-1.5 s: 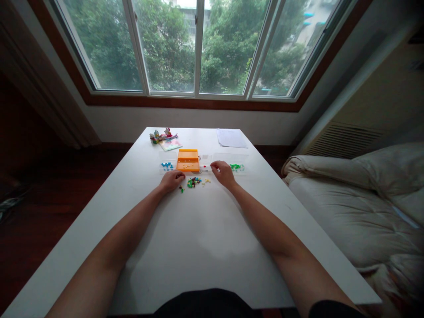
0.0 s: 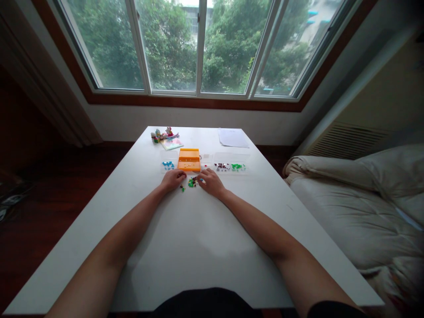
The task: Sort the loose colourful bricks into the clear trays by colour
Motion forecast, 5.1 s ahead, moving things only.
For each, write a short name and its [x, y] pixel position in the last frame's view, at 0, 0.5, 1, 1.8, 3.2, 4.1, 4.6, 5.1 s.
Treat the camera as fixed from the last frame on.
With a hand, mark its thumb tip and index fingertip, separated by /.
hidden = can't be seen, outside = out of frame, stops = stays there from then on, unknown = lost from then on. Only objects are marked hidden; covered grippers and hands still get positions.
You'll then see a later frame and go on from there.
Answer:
small green brick: [197, 179] [241, 161] [232, 162] hidden hidden hidden hidden hidden
right hand: [199, 181]/[197, 181] [240, 160]/[239, 160] [233, 162]/[232, 161] [213, 174]/[210, 175] stops

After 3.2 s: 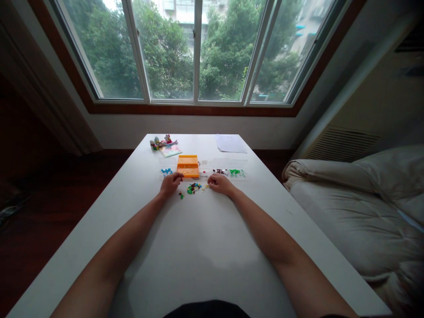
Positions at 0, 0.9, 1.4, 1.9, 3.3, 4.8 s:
left hand: [180, 178]/[184, 177] [179, 190]/[183, 190] [180, 190]/[182, 191] [183, 187]/[184, 187] [184, 185]/[186, 186] [183, 179]/[187, 179]

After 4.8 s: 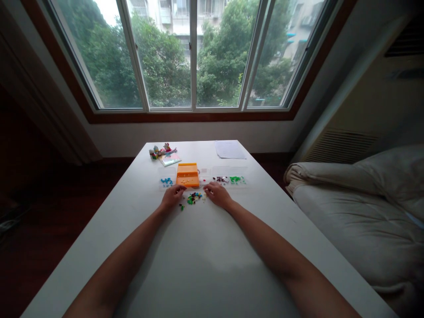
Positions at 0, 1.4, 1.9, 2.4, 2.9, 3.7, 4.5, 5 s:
small cream brick: hidden hidden hidden [197, 190] [193, 177] hidden hidden hidden
left hand: [183, 191]/[186, 190] [183, 192]/[187, 191] [182, 192]/[186, 191] [182, 192]/[186, 192] [184, 194]/[186, 195] [185, 207]/[183, 205] [184, 185]/[182, 185] [180, 176]/[180, 177]
right hand: [206, 191]/[204, 190] [199, 194]/[195, 189] [201, 191]/[198, 190] [199, 190]/[198, 191] [194, 177]/[193, 177] [203, 186]/[201, 187] stops

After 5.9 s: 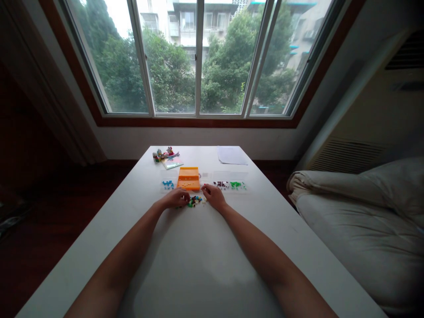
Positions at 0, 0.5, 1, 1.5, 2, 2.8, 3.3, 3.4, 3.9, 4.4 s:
small cream brick: hidden [189, 198] [186, 188] [179, 183] [177, 184] [181, 183] hidden hidden hidden hidden
small cream brick: hidden hidden hidden [183, 201] [183, 201] [183, 201] [183, 201] [184, 200] [186, 192] [184, 185]
left hand: [186, 203]/[190, 202] [190, 201]/[191, 202] [187, 190]/[187, 189] [180, 182]/[180, 182] [177, 184]/[178, 182] [180, 184]/[183, 182] [181, 198]/[185, 198] [181, 199]/[185, 198] [184, 195]/[187, 195] [184, 187]/[184, 185]

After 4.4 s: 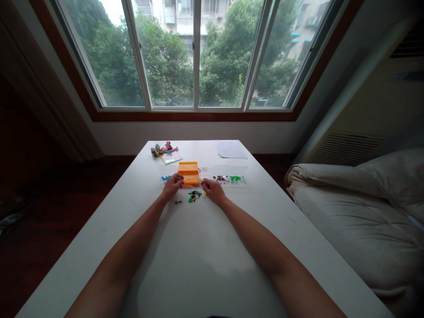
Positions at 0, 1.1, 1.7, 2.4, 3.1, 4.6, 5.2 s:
small yellow brick: hidden hidden hidden [205, 198] [195, 184] hidden hidden
left hand: [183, 182]/[183, 180] [202, 200]/[206, 198] [203, 201]/[207, 198] [203, 200]/[207, 201] [193, 186]/[196, 186] [192, 192]/[192, 192] [193, 193]/[195, 194]
right hand: [204, 186]/[202, 185] [213, 178]/[211, 178] [211, 180]/[209, 180] [209, 181]/[207, 181] [208, 181]/[207, 181] [204, 191]/[206, 192] [203, 190]/[205, 192]

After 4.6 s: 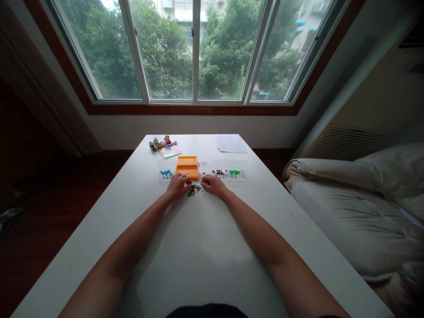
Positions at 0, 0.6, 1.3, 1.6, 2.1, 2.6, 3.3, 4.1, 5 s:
small yellow brick: hidden hidden hidden hidden hidden [195, 187] [184, 171] hidden hidden
left hand: [191, 186]/[191, 185] [192, 186]/[194, 188] [193, 187]/[195, 188] [195, 189]/[197, 190] [194, 189]/[194, 189] [193, 187]/[194, 189] [185, 172]/[185, 172] [186, 180]/[187, 181] [181, 172]/[182, 167]

